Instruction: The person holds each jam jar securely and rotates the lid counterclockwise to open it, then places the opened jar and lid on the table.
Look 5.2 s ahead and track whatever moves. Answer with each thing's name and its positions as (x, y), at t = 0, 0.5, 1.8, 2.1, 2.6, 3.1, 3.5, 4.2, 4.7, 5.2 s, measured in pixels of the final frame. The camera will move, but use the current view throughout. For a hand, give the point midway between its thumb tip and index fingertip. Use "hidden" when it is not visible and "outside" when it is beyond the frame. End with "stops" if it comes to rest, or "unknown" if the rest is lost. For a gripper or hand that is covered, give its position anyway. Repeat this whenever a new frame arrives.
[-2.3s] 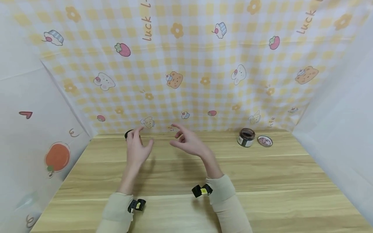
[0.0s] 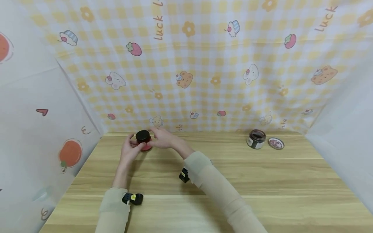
glass jam jar with red label: (145, 143) (145, 144) (147, 147) (149, 148) (152, 144) (155, 142) (160, 141) (175, 143) (186, 146) (196, 152)
black jar lid with white inside: (143, 135) (143, 136) (146, 140) (149, 141) (152, 136) (154, 134) (160, 132) (175, 135) (188, 138) (200, 143)
left hand: (136, 138) (143, 140) (149, 149) (150, 150) (152, 146) (156, 142) (162, 140) (176, 144) (187, 149) (201, 155)
right hand: (144, 136) (144, 135) (140, 142) (142, 142) (145, 138) (148, 134) (154, 133) (169, 136) (181, 139) (193, 145)

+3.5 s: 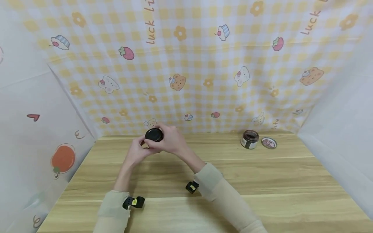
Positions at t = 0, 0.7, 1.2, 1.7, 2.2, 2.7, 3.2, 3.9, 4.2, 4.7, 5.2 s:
glass jam jar with red label: (154, 143) (169, 145) (180, 148) (190, 153) (197, 157) (200, 163) (202, 172) (201, 171) (202, 168) stops
black jar lid with white inside: (154, 135) (169, 136) (181, 139) (193, 144) (200, 150) (203, 154) (205, 162) (204, 161) (205, 158) stops
left hand: (156, 143) (170, 146) (181, 151) (194, 156) (201, 163) (203, 170) (204, 180) (203, 178) (205, 175) (205, 172) (204, 175)
right hand: (148, 136) (162, 138) (174, 141) (186, 146) (193, 152) (196, 156) (197, 165) (201, 162) (201, 158) (201, 158) (201, 162)

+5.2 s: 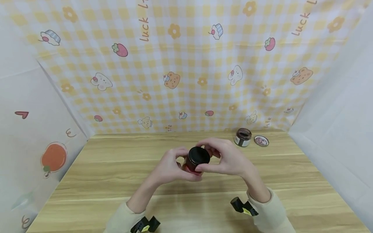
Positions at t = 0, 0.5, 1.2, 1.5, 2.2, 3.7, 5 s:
glass jam jar with red label: (195, 164) (195, 169) (195, 178) (196, 174) (197, 166) (198, 174) (197, 180)
black jar lid with white inside: (199, 156) (198, 159) (199, 166) (199, 163) (202, 157) (202, 164) (204, 163)
left hand: (198, 172) (197, 177) (196, 185) (198, 180) (202, 172) (200, 182) (198, 186)
right hand: (194, 159) (193, 162) (193, 169) (196, 164) (197, 161) (196, 167) (199, 163)

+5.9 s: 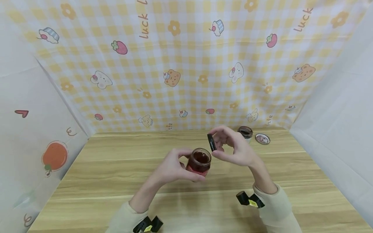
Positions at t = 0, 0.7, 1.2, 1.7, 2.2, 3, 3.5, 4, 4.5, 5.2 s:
glass jam jar with red label: (199, 163) (202, 155) (203, 148) (206, 142) (209, 138) (208, 138) (210, 140) (211, 142) stops
black jar lid with white inside: (212, 142) (217, 134) (221, 133) (224, 133) (227, 132) (230, 135) (229, 139) (229, 142) (229, 145) (231, 145)
left hand: (202, 171) (206, 162) (208, 155) (210, 148) (213, 142) (212, 140) (213, 142) stops
right hand: (209, 144) (215, 135) (219, 132) (222, 134) (226, 133) (228, 136) (228, 139) (227, 144) (227, 146) (230, 148)

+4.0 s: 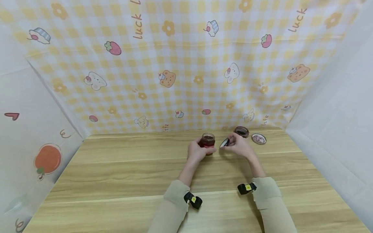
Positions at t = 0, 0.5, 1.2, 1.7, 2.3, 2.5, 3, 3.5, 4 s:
glass jam jar with red label: (207, 142) (209, 144) (210, 144) (209, 142) (209, 140) (210, 139) (210, 137) stops

